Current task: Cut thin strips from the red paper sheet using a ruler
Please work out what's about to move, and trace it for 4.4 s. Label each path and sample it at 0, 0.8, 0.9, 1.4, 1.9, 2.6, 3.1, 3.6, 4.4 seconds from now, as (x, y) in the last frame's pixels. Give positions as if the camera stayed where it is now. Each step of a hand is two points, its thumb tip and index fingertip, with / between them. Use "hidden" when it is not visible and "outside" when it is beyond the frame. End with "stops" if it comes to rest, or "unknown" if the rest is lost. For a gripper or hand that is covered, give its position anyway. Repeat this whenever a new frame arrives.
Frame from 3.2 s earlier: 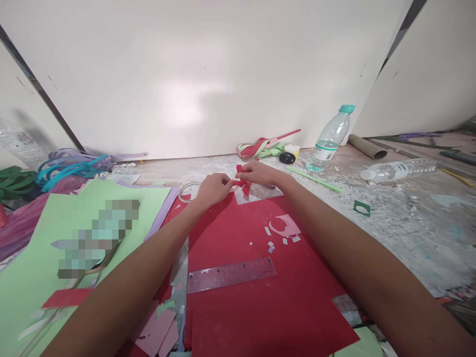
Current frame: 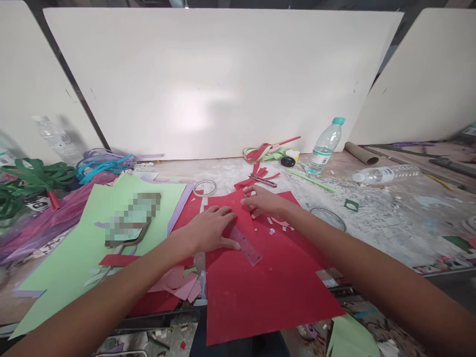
clear plastic ruler: (244, 244) (260, 265) (252, 247) (246, 234) (249, 233) stops
large red paper sheet: (264, 273) (280, 302) (277, 301) (279, 302) (277, 298) (275, 292) stops
left hand: (241, 247)/(239, 220) (243, 238)/(250, 243) (239, 227)/(248, 232) (250, 234)/(239, 206) (252, 235)/(244, 206) (251, 238)/(247, 205) unknown
right hand: (243, 208)/(243, 197) (250, 218)/(258, 222) (251, 220)/(259, 222) (253, 211)/(261, 219) (253, 208)/(261, 214) (249, 204)/(257, 210) (249, 203)/(256, 206) (249, 203)/(256, 209) (245, 205)/(252, 208)

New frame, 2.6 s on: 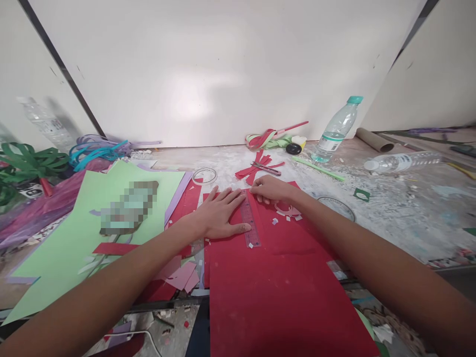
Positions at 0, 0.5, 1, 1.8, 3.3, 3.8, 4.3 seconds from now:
right hand: (251, 193)/(259, 199) (250, 191)/(258, 195) (251, 192)/(258, 198) (247, 193)/(254, 197) (251, 193)/(264, 195) (253, 198)/(265, 199) (254, 205)/(265, 206)

